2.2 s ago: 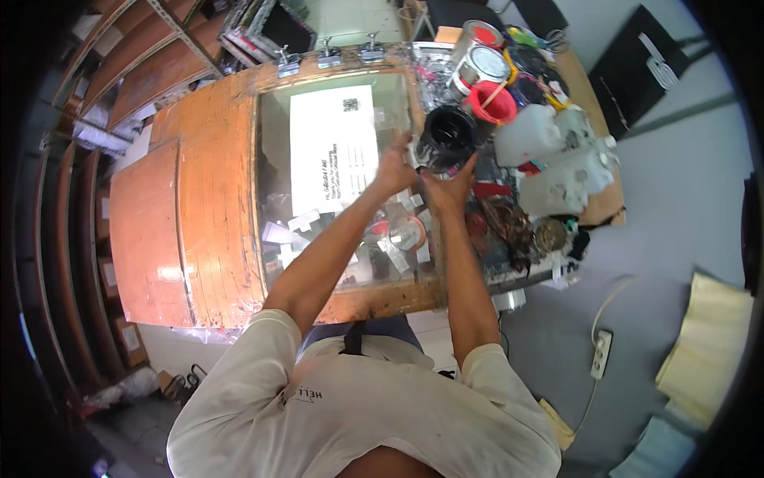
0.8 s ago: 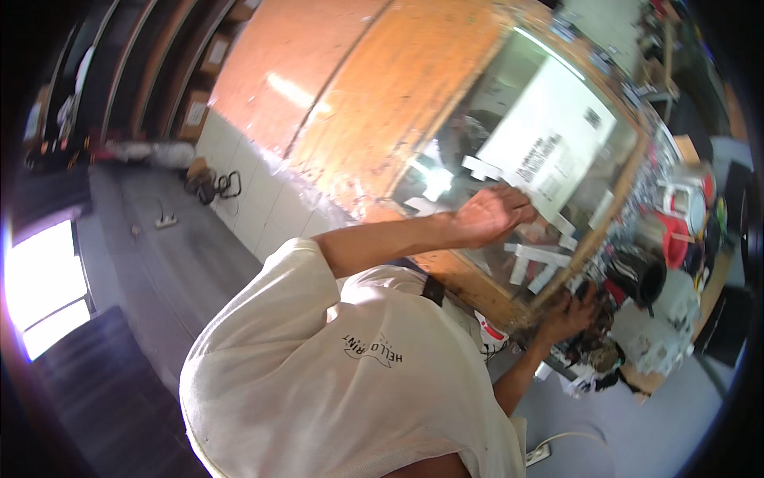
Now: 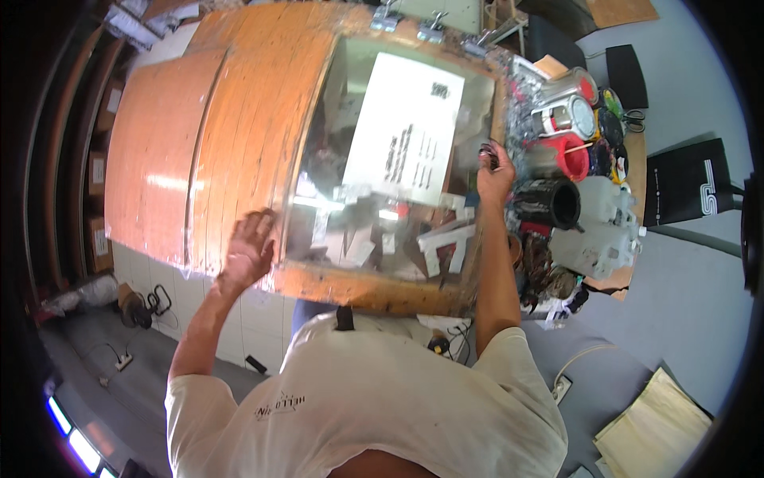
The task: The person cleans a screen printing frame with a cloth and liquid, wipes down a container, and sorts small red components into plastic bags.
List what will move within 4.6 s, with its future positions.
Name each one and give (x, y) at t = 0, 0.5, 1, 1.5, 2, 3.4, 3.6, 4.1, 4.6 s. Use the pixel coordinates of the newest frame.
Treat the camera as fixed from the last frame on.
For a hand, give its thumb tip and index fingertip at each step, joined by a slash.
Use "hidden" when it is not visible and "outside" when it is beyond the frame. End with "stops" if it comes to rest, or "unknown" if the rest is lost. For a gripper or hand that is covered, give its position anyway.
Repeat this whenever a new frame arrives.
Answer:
small dark wad: (488, 157) (470, 122) (472, 121) (479, 120) (533, 139) (376, 254) (353, 256) (312, 249) (348, 257)
left hand: (274, 245)/(279, 216) (386, 212)/(410, 204) (396, 214)/(397, 209) (370, 210)/(375, 205) (262, 178)/(269, 169) (312, 188)/(302, 165) (213, 178)/(191, 167) (189, 215)/(177, 208) (292, 259)/(272, 226)
right hand: (483, 158)/(490, 145) (467, 127)/(473, 105) (470, 124)/(474, 106) (476, 121)/(481, 111) (511, 132)/(519, 124) (369, 257)/(371, 247) (345, 260)/(345, 252) (306, 259)/(302, 244) (341, 262)/(350, 242)

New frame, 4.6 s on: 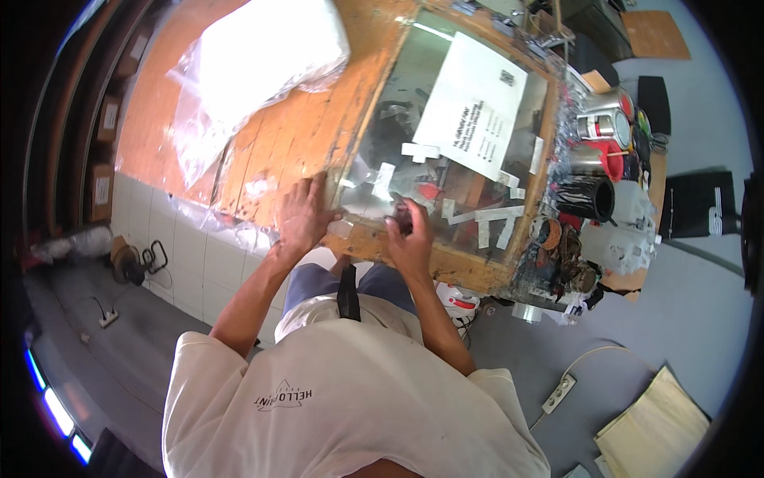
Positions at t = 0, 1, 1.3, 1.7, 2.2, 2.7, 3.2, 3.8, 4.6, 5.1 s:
small dark wad: (402, 216) (540, 245) (531, 257) (519, 275) (522, 278) (526, 280) (529, 283) (558, 279) (465, 251) (549, 280)
left hand: (337, 213)/(323, 173) (377, 180)/(388, 171) (437, 189)/(443, 171) (474, 202)/(481, 170) (497, 127)/(496, 97) (485, 170)/(493, 153) (457, 239)/(471, 211) (444, 250)/(452, 226) (315, 245)/(306, 218) (359, 211)/(364, 201)
right hand: (394, 220)/(407, 200) (532, 242)/(537, 234) (526, 250)/(530, 242) (515, 268)/(519, 262) (525, 255)/(536, 245) (531, 240)/(539, 229) (529, 279)/(539, 273) (558, 272)/(565, 273) (463, 247)/(468, 237) (543, 271)/(551, 267)

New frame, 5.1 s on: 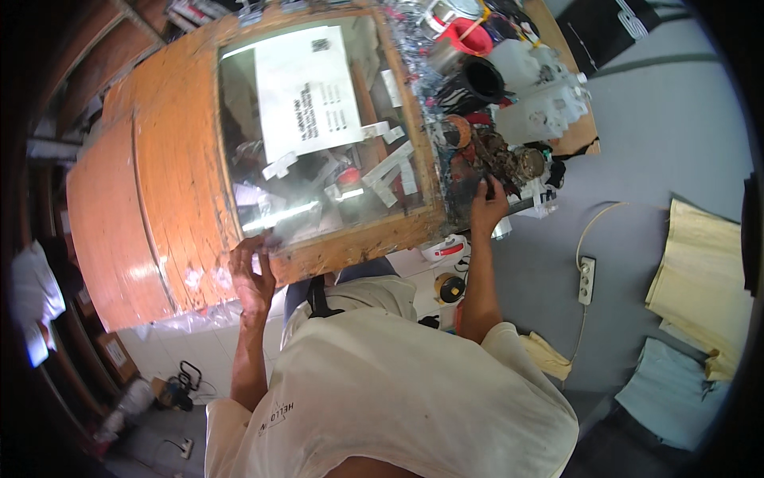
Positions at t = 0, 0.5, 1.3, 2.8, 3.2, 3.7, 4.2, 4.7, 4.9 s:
roll of tape: (455, 131) (437, 139) (491, 127) stops
red stained cloth: hidden hidden (424, 153) (312, 96) (312, 96) (312, 96) (312, 96) (307, 80) (327, 76)
white plastic solvent jug: (537, 115) (537, 115) (537, 115) (366, 176) (375, 184) (503, 170) (531, 132) (537, 123) (537, 123)
left hand: (263, 250)/(261, 239) (376, 175)/(376, 160) (412, 154)/(411, 152) (206, 191)/(186, 184) (202, 191)/(186, 184) (192, 176)/(178, 182) (194, 188)/(179, 194) (194, 179)/(180, 186) (194, 178)/(181, 185)
right hand: (477, 183)/(483, 174) (433, 165)/(436, 156) (448, 163)/(452, 147) (349, 152)/(376, 138) (358, 160)/(385, 139) (506, 175)/(525, 166) (537, 143)/(563, 149) (318, 105)/(304, 94) (330, 102)/(316, 90)

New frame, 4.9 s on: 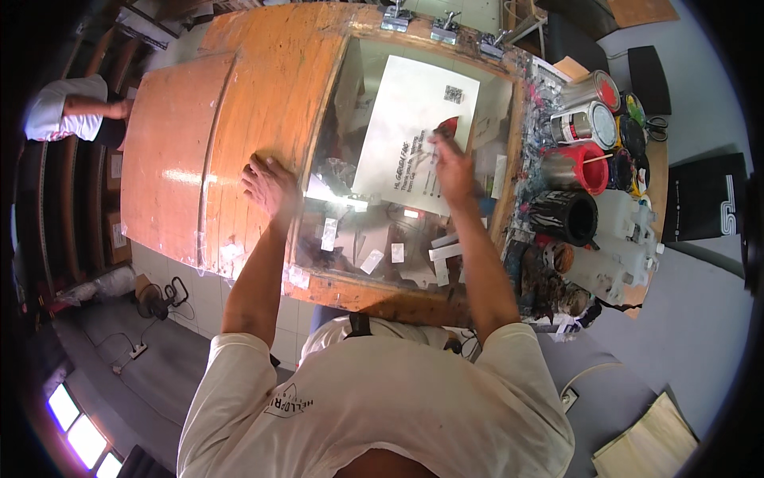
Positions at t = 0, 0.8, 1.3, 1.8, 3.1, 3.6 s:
red stained cloth: (445, 131) (402, 131) (458, 172) (429, 100) (460, 79) (444, 117)
right hand: (435, 156)/(428, 138) (365, 180)/(392, 143) (410, 216)/(442, 176) (406, 131)/(418, 113) (413, 110)/(443, 85) (413, 153)/(442, 119)

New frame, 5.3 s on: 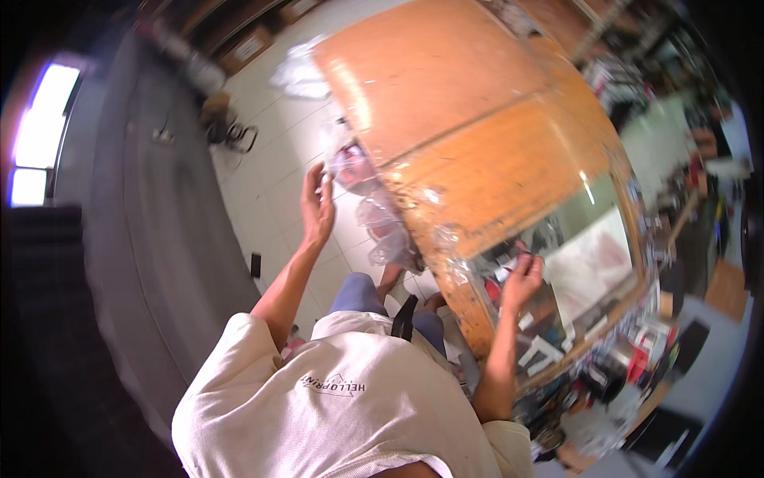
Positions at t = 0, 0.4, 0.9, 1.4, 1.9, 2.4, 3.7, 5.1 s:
red stained cloth: (521, 255) (333, 151) hidden hidden hidden hidden hidden hidden
dark ink-stained rag: (550, 407) (550, 407) (550, 407) (554, 398) (575, 350) (619, 259) (603, 274) (574, 237)
left hand: (327, 183)/(321, 172) (295, 355)/(293, 359) (267, 249)/(265, 249) (450, 150)/(449, 127) (526, 188)/(525, 167) (522, 196)/(524, 174) (532, 196)/(531, 175) (523, 192)/(520, 171)
right hand: (521, 256)/(519, 255) (335, 167)/(326, 159) (441, 259)/(447, 246) (549, 399)/(556, 409) (579, 354)/(581, 344) (606, 260)/(618, 257) (576, 280)/(599, 274) (553, 239)/(575, 230)

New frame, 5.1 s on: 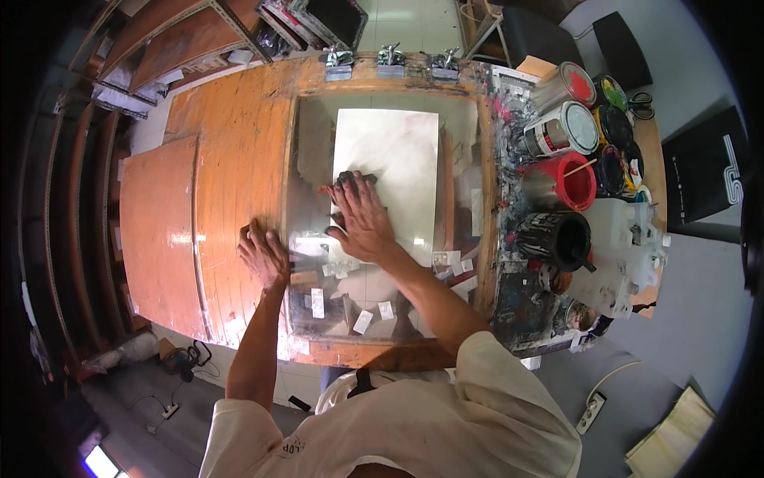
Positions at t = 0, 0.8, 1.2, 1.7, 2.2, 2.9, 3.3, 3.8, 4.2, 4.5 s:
dark ink-stained rag: (350, 191) (327, 194) (312, 234) (415, 254) (419, 182) (437, 143) (401, 146) (430, 98) (367, 237) (361, 215)
right hand: (330, 226)/(340, 188) (322, 220)/(328, 183) (303, 264)/(307, 228) (398, 275)/(408, 252) (393, 206)/(408, 177) (416, 155)/(445, 129) (393, 155)/(402, 134) (404, 107)/(418, 84) (353, 254)/(357, 221) (339, 235)/(354, 202)

